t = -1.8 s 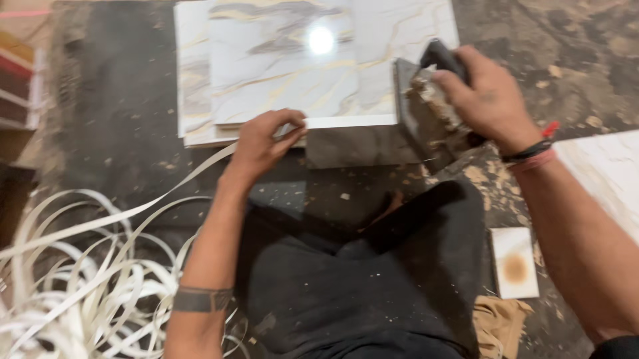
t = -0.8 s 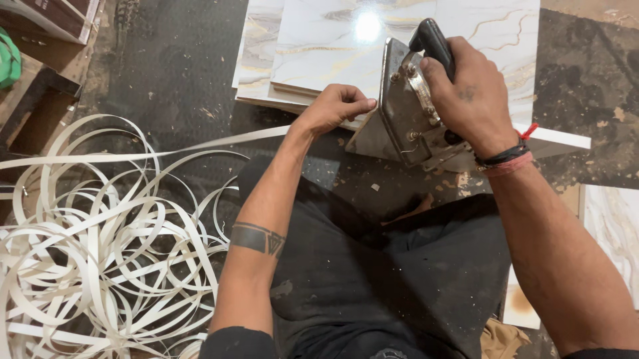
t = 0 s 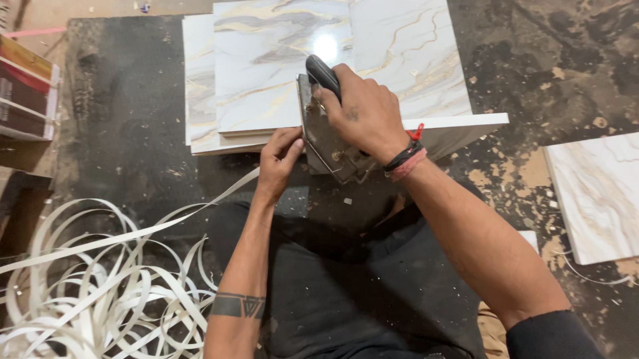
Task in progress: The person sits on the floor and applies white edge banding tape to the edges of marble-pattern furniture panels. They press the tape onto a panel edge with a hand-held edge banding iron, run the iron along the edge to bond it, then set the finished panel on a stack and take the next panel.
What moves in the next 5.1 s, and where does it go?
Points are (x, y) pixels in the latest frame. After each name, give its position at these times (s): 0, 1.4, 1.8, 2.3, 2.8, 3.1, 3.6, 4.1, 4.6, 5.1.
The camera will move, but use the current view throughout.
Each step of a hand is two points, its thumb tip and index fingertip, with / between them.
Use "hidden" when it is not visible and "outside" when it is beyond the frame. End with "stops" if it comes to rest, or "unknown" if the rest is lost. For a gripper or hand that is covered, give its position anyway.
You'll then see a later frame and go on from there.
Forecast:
metal iron with black handle: (329, 130) (530, 157) (508, 255) (518, 252) stops
white marble-pattern panel: (414, 142) (371, 155) (345, 148) (364, 152) (386, 151) (396, 149) (393, 146) (406, 144) (374, 139) (363, 140)
white edge banding tape: (230, 191) (230, 188) (221, 196) (230, 184) (227, 187) (228, 180) (226, 188) (245, 186) (203, 169) (187, 199)
left hand: (302, 140)/(305, 125) (279, 148)/(277, 135) (260, 147)/(264, 138) (274, 148)/(276, 134) (295, 158)/(296, 147) (300, 146)/(302, 134) (300, 147)/(298, 130) (320, 151)/(312, 129) (325, 137)/(320, 123) (294, 145)/(290, 131)
right hand: (322, 91)/(337, 81) (549, 130)/(547, 136) (512, 246)/(516, 235) (457, 96)/(451, 82) (240, 143)/(252, 114) (350, 150)/(343, 114) (274, 176)/(259, 127) (332, 144)/(332, 126) (437, 132)/(447, 113) (434, 122)/(435, 108)

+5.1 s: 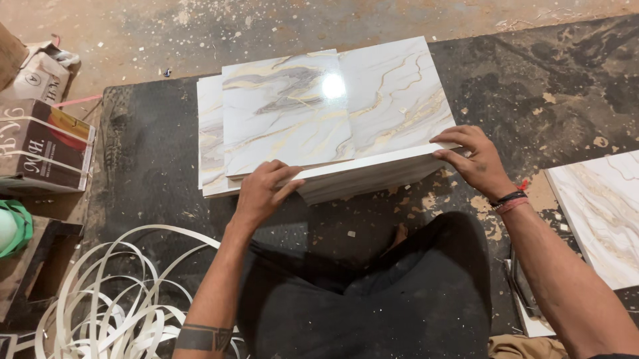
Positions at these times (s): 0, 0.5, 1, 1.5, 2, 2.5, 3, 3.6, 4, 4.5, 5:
metal iron with black handle: (521, 287) (521, 287) (538, 287) (526, 222) (482, 135) (379, 145) (411, 134) (432, 140) (384, 150) (499, 133) (311, 162)
white marble-pattern panel: (367, 175) (369, 166) (375, 166) (379, 166) (373, 165) (347, 176) (346, 175) (369, 176) (350, 186) (375, 178) (382, 174)
white edge banding tape: (205, 238) (247, 194) (246, 195) (250, 188) (249, 196) (231, 202) (235, 209) (257, 205) (255, 211) (215, 221) (206, 223)
left hand: (303, 182)/(298, 170) (386, 151)/(385, 147) (383, 155)/(383, 152) (380, 151)/(382, 146) (385, 147)/(386, 142) (331, 160)/(330, 155) (309, 164)/(308, 157) (337, 164)/(337, 160) (330, 169)/(329, 161) (306, 176)/(304, 169) (308, 166)/(300, 155)
right hand: (434, 154)/(434, 141) (417, 147)/(420, 129) (524, 252)/(546, 255) (539, 189)/(540, 203) (481, 89)/(491, 94) (370, 100)/(387, 102) (414, 94)/(421, 94) (431, 95)/(443, 95) (376, 116)/(388, 109) (502, 94)/(518, 89) (318, 120)/(334, 110)

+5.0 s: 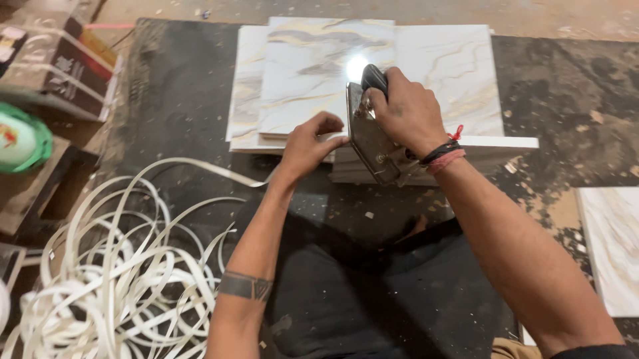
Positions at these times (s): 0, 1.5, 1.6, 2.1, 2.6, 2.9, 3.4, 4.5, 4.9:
metal iron with black handle: (374, 130) (356, 133) (362, 135) (344, 137) (519, 140) (453, 134) (367, 145) (543, 301) (555, 293)
white marble-pattern panel: (424, 160) (426, 162) (427, 164) (428, 160) (412, 161) (399, 160) (432, 161) (378, 163) (394, 167)
white edge banding tape: (235, 177) (242, 179) (243, 179) (250, 180) (249, 180) (247, 179) (261, 181) (254, 172) (253, 173)
left hand: (349, 137)/(340, 125) (339, 137)/(341, 124) (339, 137)/(339, 124) (333, 142)/(334, 130) (337, 143)/(336, 129) (339, 142)/(339, 127) (326, 143)/(326, 129) (301, 152)/(304, 140) (316, 147)/(316, 133)
right hand: (370, 90)/(387, 83) (353, 94)/(370, 83) (361, 97)/(378, 89) (336, 104)/(351, 96) (528, 103)/(535, 101) (467, 100)/(473, 89) (351, 114)/(362, 103) (542, 274)/(550, 263) (495, 121)/(492, 109)

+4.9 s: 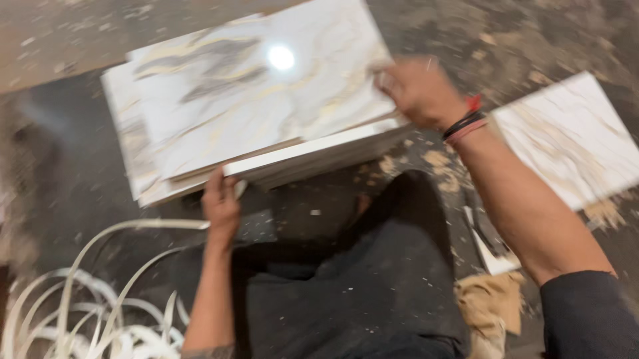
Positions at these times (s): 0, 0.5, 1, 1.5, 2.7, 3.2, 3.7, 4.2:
white marble-pattern panel: (318, 160) (343, 140) (333, 143) (342, 139) (323, 144) (319, 151) stops
white edge banding tape: (175, 222) (181, 222) (175, 223) (177, 221) (198, 200) (203, 219) (208, 228) (171, 251)
left hand: (231, 170)/(228, 156) (249, 163)/(252, 163) (245, 151)/(243, 137) (249, 155)/(243, 134) (319, 127)/(312, 111) (230, 156)/(230, 145) (234, 159)/(229, 147) (273, 158)/(264, 133)
right hand: (382, 87)/(379, 75) (173, 155)/(179, 119) (400, 95)/(388, 68) (206, 185)/(190, 152) (380, 137)/(378, 110) (394, 118)/(390, 102) (393, 112)/(389, 96) (386, 114)/(383, 98)

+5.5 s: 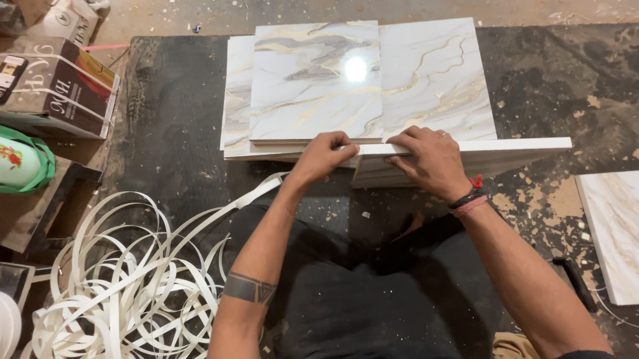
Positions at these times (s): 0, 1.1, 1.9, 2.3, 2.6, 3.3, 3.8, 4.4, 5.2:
white marble-pattern panel: (459, 160) (457, 157) (433, 203) (434, 248) (416, 237) (421, 239) (413, 237) (389, 233) (392, 263)
white edge banding tape: (255, 194) (256, 189) (225, 195) stops
left hand: (355, 149)/(349, 156) (342, 149)/(336, 144) (343, 183)/(370, 205) (348, 244)/(353, 229) (345, 235)/(345, 218) (348, 238)/(349, 220) (344, 237)/(345, 219) (327, 235)/(328, 221) (332, 267)/(322, 247)
right hand: (387, 160)/(392, 142) (382, 156)/(389, 140) (533, 210)/(541, 189) (525, 299)/(530, 277) (497, 306)/(520, 283) (459, 346)/(477, 334) (447, 305)/(459, 294) (440, 282)/(448, 276) (510, 269)/(507, 263)

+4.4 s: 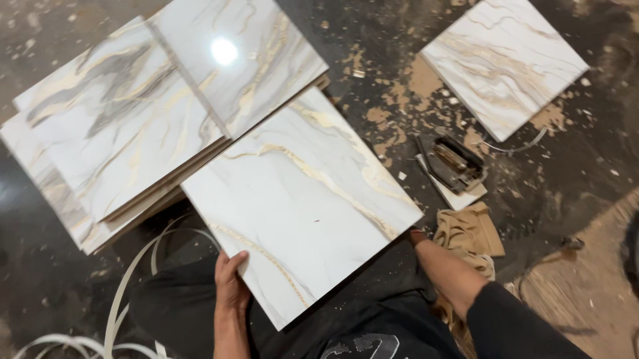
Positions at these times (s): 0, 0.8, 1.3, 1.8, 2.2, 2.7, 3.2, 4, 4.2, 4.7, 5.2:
white marble-pattern panel: (302, 206) (321, 230) (335, 228) (326, 228) (291, 221) (288, 221) (288, 217) (292, 216) (293, 216) (297, 215) (303, 217)
flat dark metal trimming blade: hidden (411, 170) (417, 188) (433, 199) (432, 222) (433, 284) (431, 254) (403, 122) (383, 95) (352, 68) (350, 20)
left hand: (244, 250)/(243, 233) (267, 274)/(255, 258) (262, 250)/(242, 247) (289, 166)/(265, 155) (252, 166)/(223, 165) (247, 171)/(221, 169) (248, 170)/(221, 167) (259, 160)/(226, 155) (259, 161)/(228, 157) (263, 159)/(233, 157) (266, 164)/(233, 152)
right hand: (373, 214)/(377, 203) (412, 168)/(409, 164) (421, 191)/(421, 180) (433, 203)/(432, 183) (422, 205)/(428, 187) (437, 258)/(424, 247) (427, 234)/(426, 216) (351, 125)/(347, 117) (332, 98)/(327, 89) (314, 70)/(307, 67) (310, 80)/(307, 82)

